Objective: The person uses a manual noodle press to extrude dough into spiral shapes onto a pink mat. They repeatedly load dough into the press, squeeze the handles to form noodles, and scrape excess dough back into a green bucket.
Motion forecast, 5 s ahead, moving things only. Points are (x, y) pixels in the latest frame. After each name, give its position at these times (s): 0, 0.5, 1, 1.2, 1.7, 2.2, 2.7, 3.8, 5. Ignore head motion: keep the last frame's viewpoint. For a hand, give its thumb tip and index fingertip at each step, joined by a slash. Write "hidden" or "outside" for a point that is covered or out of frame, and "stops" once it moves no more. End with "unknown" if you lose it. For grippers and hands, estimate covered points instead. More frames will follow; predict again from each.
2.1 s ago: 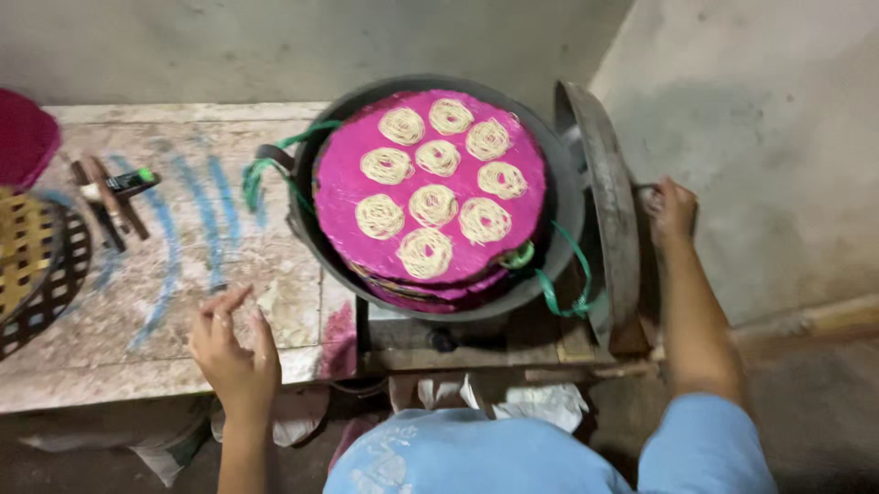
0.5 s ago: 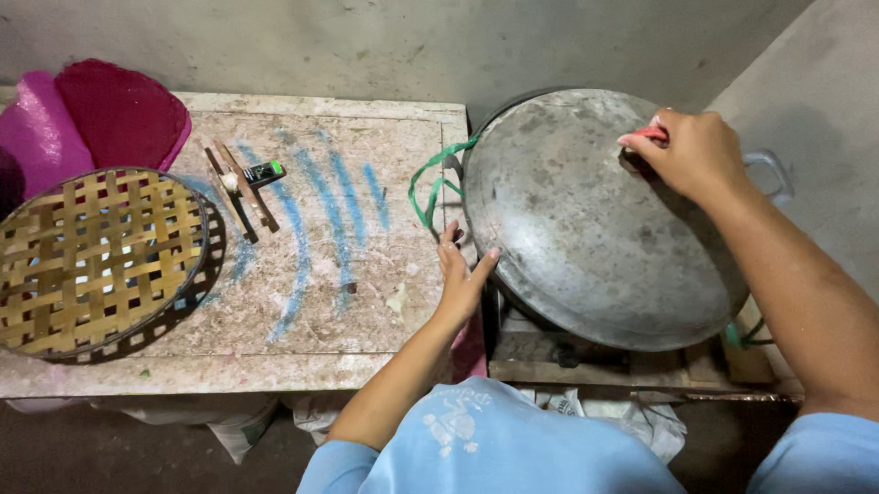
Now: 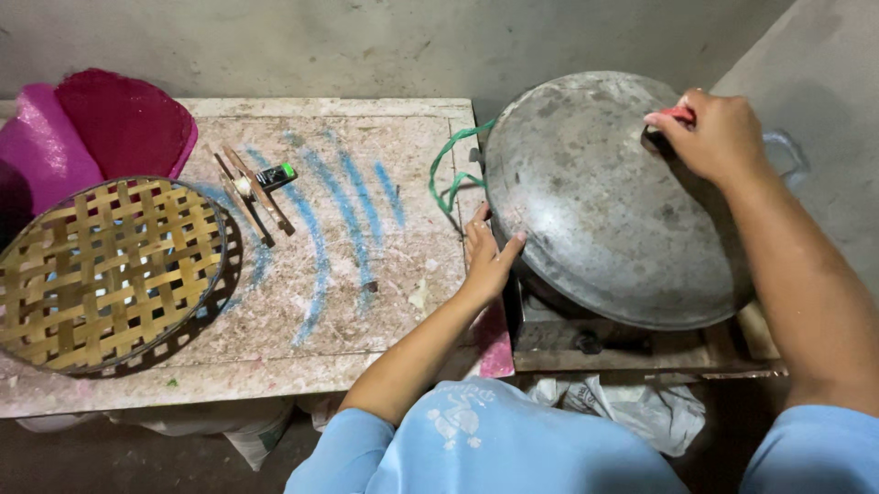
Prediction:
round metal pot lid: (621, 200) (534, 207) (534, 207) (534, 207) hidden hidden hidden hidden hidden
bright pink round mat: (41, 148) (41, 148) (41, 148) (41, 148) (41, 148) (41, 148) (41, 148) (71, 262) outside
left hand: (527, 231)/(484, 198) (392, 345)/(347, 322) (373, 424)/(338, 400) (333, 422)/(300, 397) (2, 463)/outside outside outside (40, 270)/(63, 261) outside
right hand: (643, 117)/(683, 123) (571, 254)/(590, 229) (459, 419)/(460, 405) (415, 431)/(415, 419) (73, 396)/(73, 389) (21, 257)/(20, 248) outside/(3, 147) (61, 318)/(82, 261) (206, 218)/(226, 170)

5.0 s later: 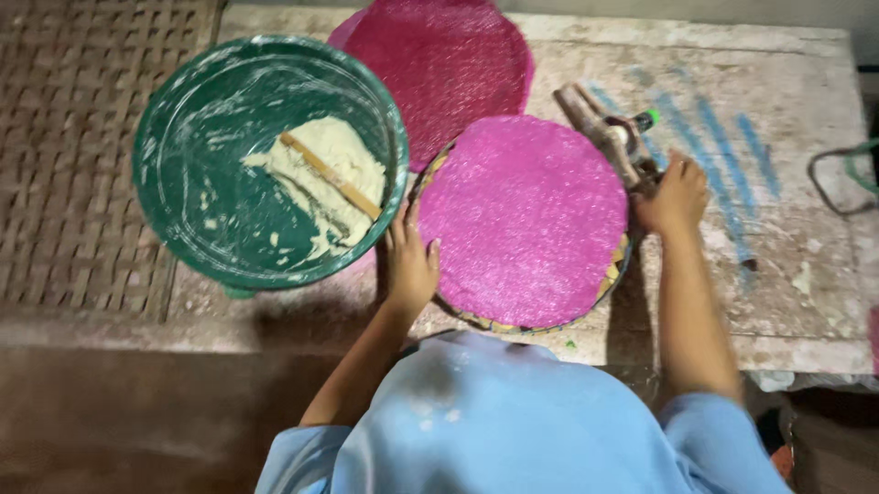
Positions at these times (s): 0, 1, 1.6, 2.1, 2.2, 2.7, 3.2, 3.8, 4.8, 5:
bright pink round mat: (522, 220) (522, 220) (522, 220) (522, 220) (522, 220) (528, 223) (527, 221) (547, 221) stops
round woven bamboo tray: (526, 228) (526, 228) (526, 228) (526, 228) (526, 228) (527, 227) (528, 226) (547, 231) stops
wooden hand noodle press: (614, 137) (535, 263) (520, 242) (516, 231) (515, 227) (535, 209) (563, 194) (516, 233) (505, 213) (510, 214)
left hand: (437, 239)/(412, 196) (427, 171)/(461, 191) (413, 167)/(442, 192) (415, 159)/(445, 183) (420, 158)/(451, 175) (464, 275)/(469, 230) (432, 243)/(423, 186) (417, 162)/(438, 183) (418, 148)/(432, 167) (440, 173)/(482, 190)
right hand: (626, 184)/(677, 132) (588, 286)/(586, 331) (558, 272)/(568, 299) (559, 265)/(569, 284) (555, 263)/(568, 283) (575, 254)/(575, 261) (611, 243)/(588, 272) (562, 251)/(571, 289) (546, 231)/(557, 245) (555, 237)/(562, 252)

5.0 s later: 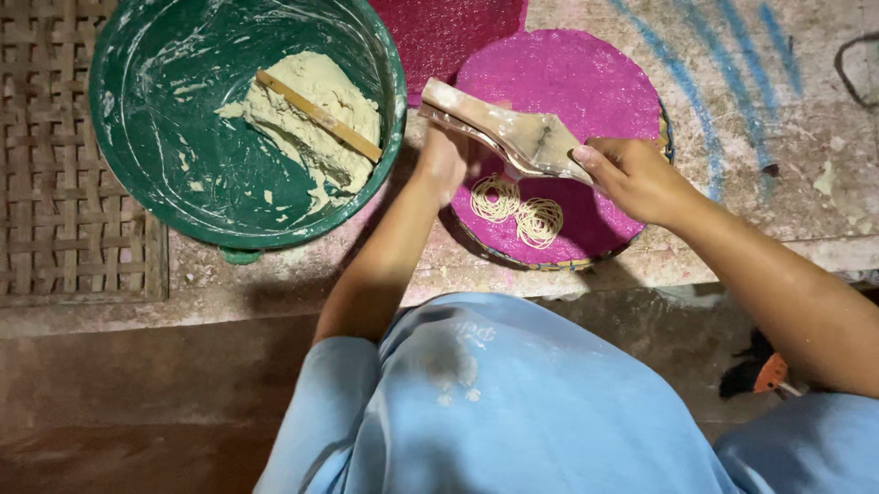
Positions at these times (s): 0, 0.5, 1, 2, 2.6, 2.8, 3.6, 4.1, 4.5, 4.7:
wooden hand noodle press: (519, 137) (546, 99) (528, 130) (215, 133) (121, 115) (116, 114) (120, 119) (122, 113) (125, 114) (122, 122)
flat wooden spatula: (319, 117) (319, 117) (319, 117) (319, 117) (287, 88) (277, 82) (232, 50) (311, 74) stops
left hand: (441, 94)/(490, 110) (461, 201)/(464, 151) (486, 195)/(500, 153) (190, 192)/(242, 177) (155, 127)/(122, 102) (152, 125)/(123, 102) (159, 128)/(101, 86) (163, 129)/(91, 78) (162, 127)/(108, 87) (162, 130)/(119, 98)
right hand: (577, 152)/(583, 169) (602, 133)/(596, 157) (614, 216)/(622, 174) (316, 59)/(301, 34) (323, 99)/(304, 71) (276, 108)/(279, 102) (267, 83)/(259, 73) (166, 83)/(162, 71) (204, 133)/(196, 118) (255, 139)/(246, 126)

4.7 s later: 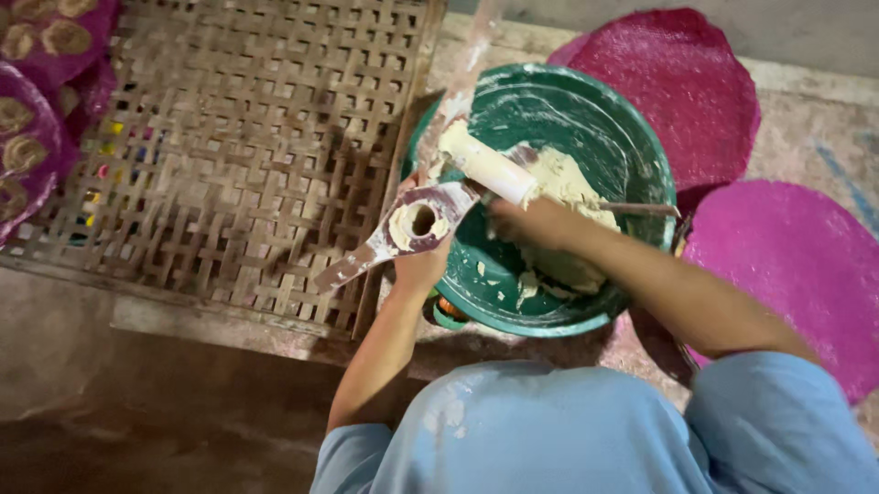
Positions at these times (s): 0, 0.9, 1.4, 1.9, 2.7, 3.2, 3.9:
wooden hand noodle press: (430, 200) (426, 204) (427, 196) (462, 176) (471, 157) (452, 164) (498, 260)
green plastic basin: (538, 199) (538, 199) (538, 199) (587, 239) stops
flat wooden spatula: (635, 209) (636, 218) hidden hidden hidden (725, 321) (725, 321)
lump of pale dough: (560, 220) (557, 223) (557, 222) (573, 285) (573, 297) (593, 309) (579, 309)
left hand: (459, 214)/(438, 182) (445, 220)/(434, 198) (450, 214)/(441, 195) (482, 200)/(474, 191) (481, 182)/(478, 169) (473, 190)/(470, 180) (511, 277)/(514, 264)
right hand: (501, 225)/(490, 210) (637, 204)/(640, 194) (546, 115)/(531, 145) (592, 310)/(568, 298) (511, 275)/(503, 281) (591, 319)/(570, 272) (586, 285)/(583, 270)

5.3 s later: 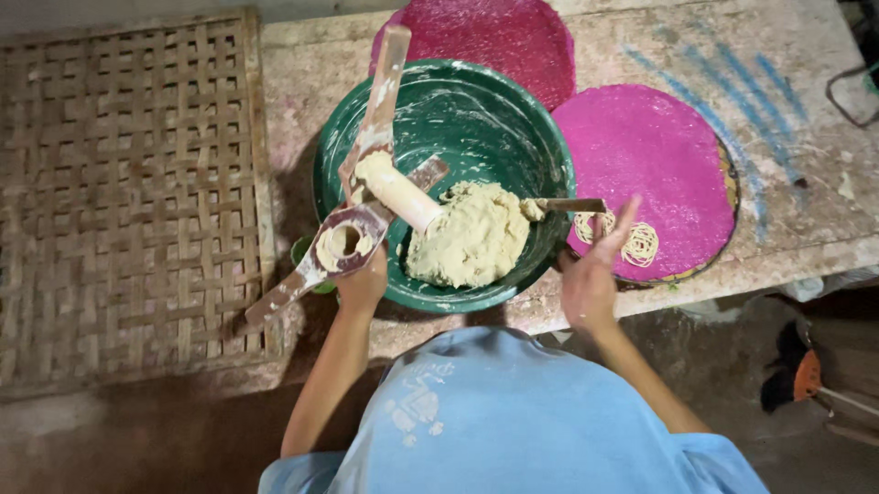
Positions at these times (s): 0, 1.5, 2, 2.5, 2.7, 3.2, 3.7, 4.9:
wooden hand noodle press: (363, 217) (407, 174) (390, 148) (389, 151) (349, 185) (396, 205) (461, 199) (415, 156)
flat wooden spatula: (566, 206) (416, 184) (437, 187) (440, 200) (460, 205) (505, 258) (528, 208) (415, 140)
left hand: (373, 236)/(374, 225) (431, 198)/(420, 183) (410, 164)/(352, 113) (408, 166)/(345, 117) (379, 190)/(321, 159) (407, 219)/(390, 196) (470, 229)/(439, 158) (422, 182)/(397, 132)
right hand: (605, 243)/(640, 205) (523, 232)/(474, 203) (506, 220)/(477, 184) (499, 212)/(477, 190) (514, 203)/(492, 190) (533, 260)/(505, 254) (593, 201)/(572, 192) (482, 199)/(464, 157)

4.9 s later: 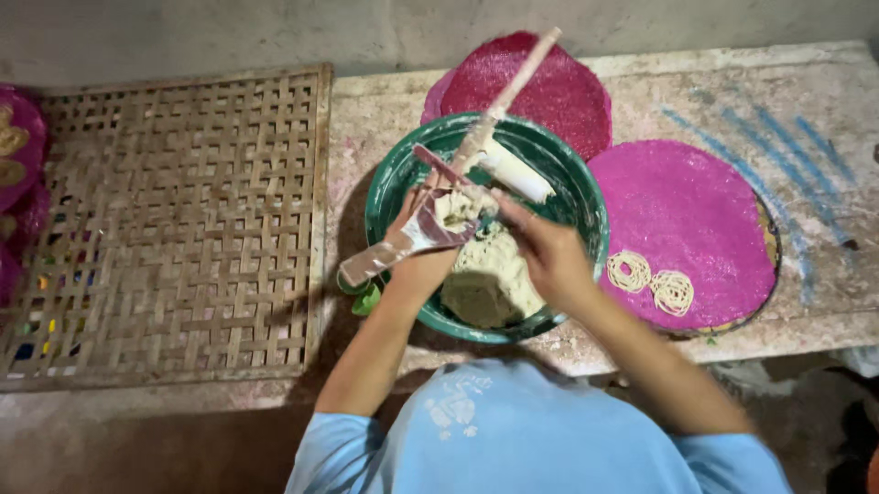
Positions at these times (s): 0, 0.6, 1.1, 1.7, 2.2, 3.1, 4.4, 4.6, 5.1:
bright pink round mat: (676, 233) (676, 233) (676, 233) (676, 233) (676, 233) (656, 238) (707, 218) stops
round woven bamboo tray: (681, 240) (681, 240) (681, 240) (681, 240) (681, 240) (667, 242) (708, 223) stops
wooden hand noodle press: (457, 196) (432, 172) (652, 244) (759, 296) (795, 216) outside (687, 234) (692, 238) (699, 224)
green plastic basin: (486, 228) (486, 228) (486, 228) (486, 228) (493, 221) (448, 206) stops
flat wooden spatula: (460, 181) (478, 243) (491, 267) stops
left hand: (462, 220)/(443, 175) (436, 194)/(408, 163) (590, 299)/(598, 287) (732, 339)/(738, 290) (602, 262)/(612, 212) (586, 238)/(577, 223) (595, 179)/(614, 178) (593, 182)/(615, 184) (601, 169)/(626, 173)
right hand: (518, 237)/(504, 198) (514, 270)/(500, 241) (766, 201)/(675, 155) (839, 341)/outside (783, 322)/(751, 271) (809, 315)/(841, 298) (747, 251)/(732, 282) (748, 249)/(742, 292) (756, 238)/(749, 281)

